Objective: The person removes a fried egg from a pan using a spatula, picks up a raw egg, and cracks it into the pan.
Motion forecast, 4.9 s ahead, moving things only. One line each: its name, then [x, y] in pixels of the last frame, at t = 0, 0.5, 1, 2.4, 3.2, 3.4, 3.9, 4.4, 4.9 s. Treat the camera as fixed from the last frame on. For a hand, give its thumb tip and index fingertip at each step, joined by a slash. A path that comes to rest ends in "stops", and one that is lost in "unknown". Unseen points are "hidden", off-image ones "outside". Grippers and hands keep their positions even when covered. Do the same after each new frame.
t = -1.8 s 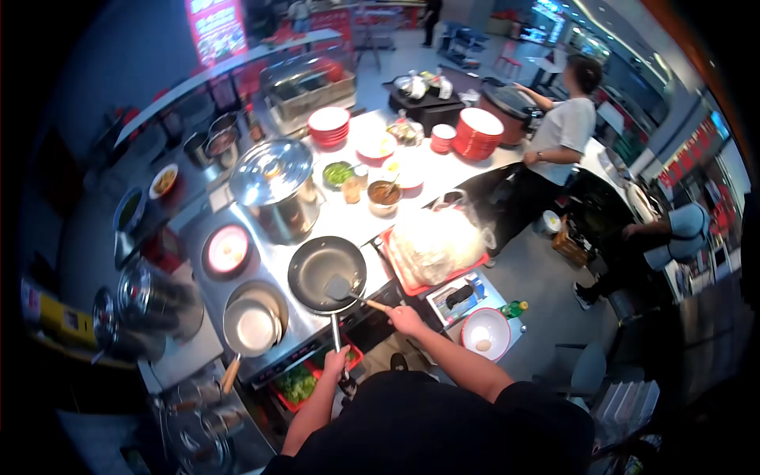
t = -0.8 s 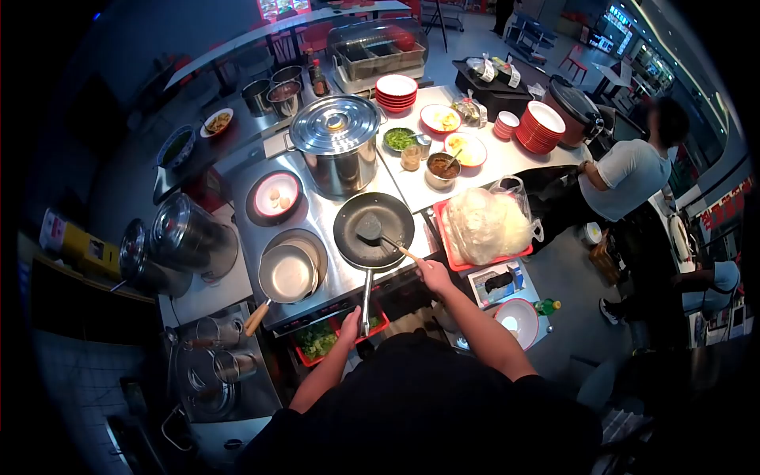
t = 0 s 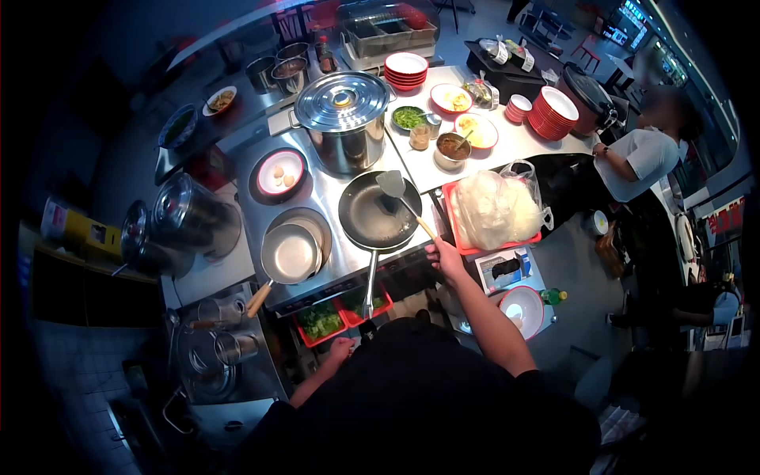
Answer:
spatula with wooden handle: [407, 205] [420, 219] [412, 226] [405, 224] [398, 230] [399, 229] [400, 211] [393, 209] [389, 212]
left hand: [354, 336]/[352, 342] [363, 340]/[361, 342] [403, 281]/[407, 290] [425, 316]/[428, 322] [336, 367]/[340, 372] [353, 381]/[356, 386] [375, 368]/[377, 370] [395, 391]/[396, 394] [389, 386]/[393, 388]
right hand: [437, 239]/[428, 248] [453, 251]/[444, 261] [448, 251]/[441, 262] [433, 244]/[426, 253] [428, 250]/[423, 262] [429, 246]/[424, 259] [432, 223]/[430, 227] [412, 221]/[413, 212] [411, 218]/[411, 209]

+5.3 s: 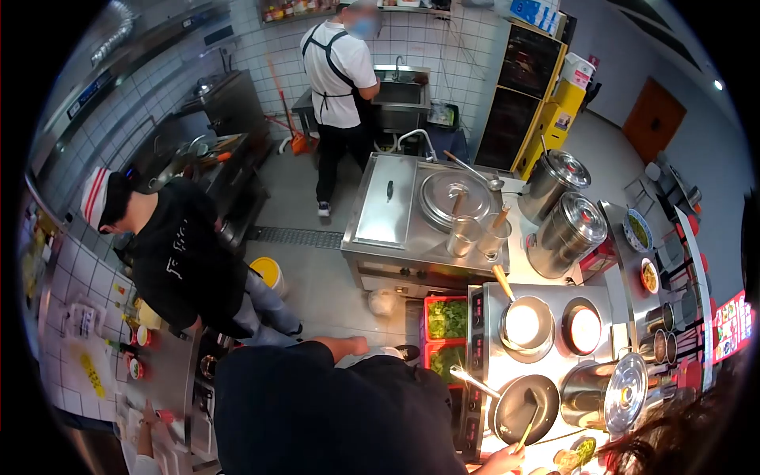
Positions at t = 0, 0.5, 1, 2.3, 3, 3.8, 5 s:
spatula with wooden handle: [531, 423] [528, 423] [531, 421] [533, 422] [520, 424] [503, 427] [505, 428]
left hand: [364, 352]/[359, 351] [376, 351]/[372, 349] [375, 350]/[368, 349] [381, 342]/[372, 344] [383, 336]/[378, 337] [401, 335]/[395, 333] [476, 442]/[470, 441]
right hand: [518, 441]/[523, 442] [515, 446]/[520, 447] [517, 444]/[522, 445] [515, 446]/[520, 447] [489, 446]/[491, 446] [463, 442]/[463, 446] outside

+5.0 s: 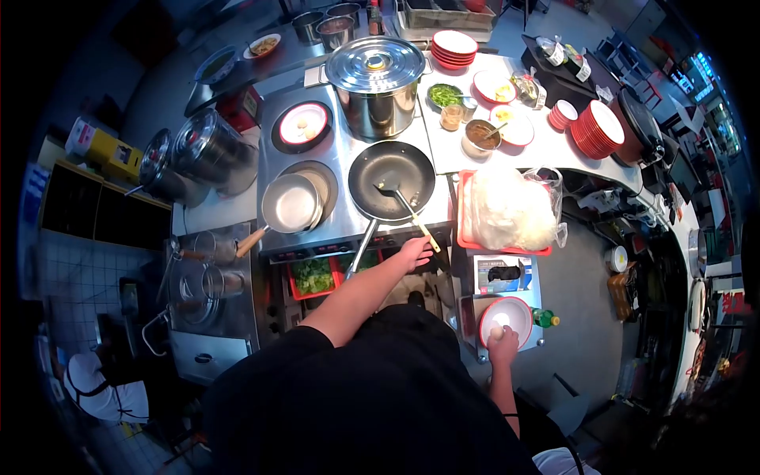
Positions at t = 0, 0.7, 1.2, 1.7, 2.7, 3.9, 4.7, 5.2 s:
spatula with wooden handle: [408, 209] [383, 213] [372, 217] [357, 208] stops
pale raw egg: [498, 332] [513, 320] [489, 270] [468, 263] [419, 226] [227, 190] [191, 219] [197, 219]
left hand: [430, 236]/[430, 240] [389, 246]/[393, 250] [358, 245]/[357, 246] [348, 237]/[347, 239] [338, 332]/[342, 329] [321, 369]/[324, 368] [330, 381]/[324, 384] [329, 374]/[330, 379]
right hand: [493, 336]/[506, 327] [508, 320]/[521, 315] [483, 276]/[493, 264] [462, 269]/[472, 256] [413, 231]/[420, 216] [231, 196]/[229, 180] [189, 215]/[191, 216] [196, 210]/[194, 218]

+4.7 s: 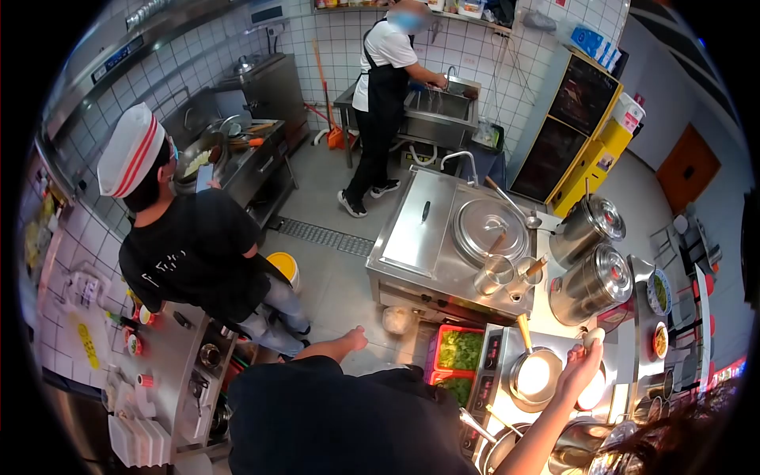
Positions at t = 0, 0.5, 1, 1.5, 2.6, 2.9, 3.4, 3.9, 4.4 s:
pale raw egg: [594, 337] [590, 343] [581, 345] [582, 336] [566, 328] [564, 333] [565, 334] [566, 339] [534, 435]
left hand: [364, 341]/[361, 331] [371, 344]/[364, 338] [379, 345]/[372, 338] [385, 342]/[375, 336] [379, 339]/[369, 341] [378, 342]/[368, 342] [378, 343]/[368, 343] [378, 344]/[371, 346] [422, 346]/[412, 348]
right hand: [598, 341]/[595, 335] [598, 348]/[591, 338] [590, 349]/[581, 335] [591, 338]/[581, 325] [576, 328]/[564, 318] [575, 332]/[563, 322] [575, 334]/[563, 323] [576, 345]/[564, 332] [537, 440]/[529, 431]

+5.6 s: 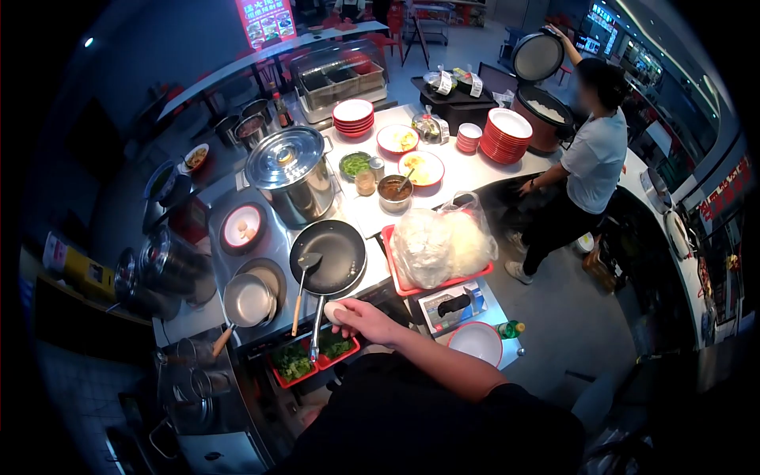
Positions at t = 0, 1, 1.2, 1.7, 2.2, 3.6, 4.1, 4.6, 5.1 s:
pale raw egg: [335, 312] [349, 308] [352, 308] [352, 306] [361, 306] [347, 276] stops
left hand: [327, 411]/[324, 406] [318, 398]/[324, 403] [302, 385]/[312, 387] [316, 342]/[324, 347] [331, 340]/[338, 347] [338, 323]/[336, 332] stops
right hand: [337, 311]/[330, 313] [350, 307]/[344, 306] [352, 308]/[347, 307] [352, 305]/[349, 306] [358, 305]/[358, 306] [345, 280]/[353, 272] [346, 281]/[356, 274] unknown

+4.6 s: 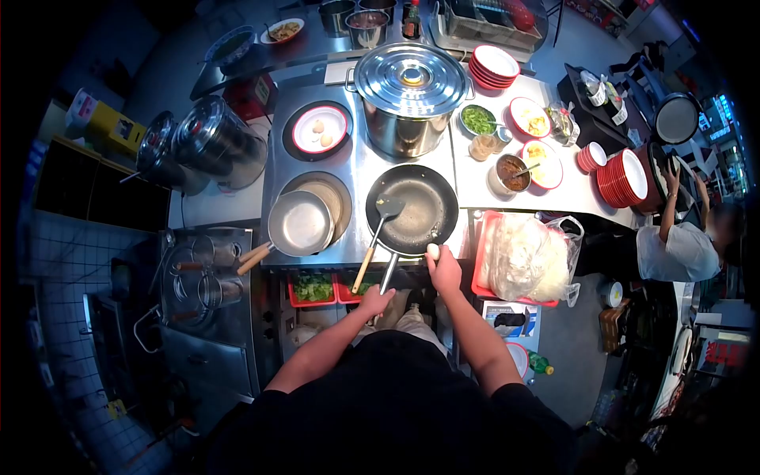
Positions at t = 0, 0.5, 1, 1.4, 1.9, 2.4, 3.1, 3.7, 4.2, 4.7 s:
pale raw egg: [434, 249] [436, 248] [439, 246] [435, 214] [434, 207] [433, 200] [430, 204] stops
left hand: [395, 290]/[385, 297] [394, 290]/[385, 297] [394, 291]/[385, 297] [403, 252]/[399, 241] [433, 211]/[436, 201] [432, 204]/[431, 200] [432, 208]/[428, 203] [430, 211]/[426, 206] [430, 214]/[425, 208] [424, 210]/[425, 201]

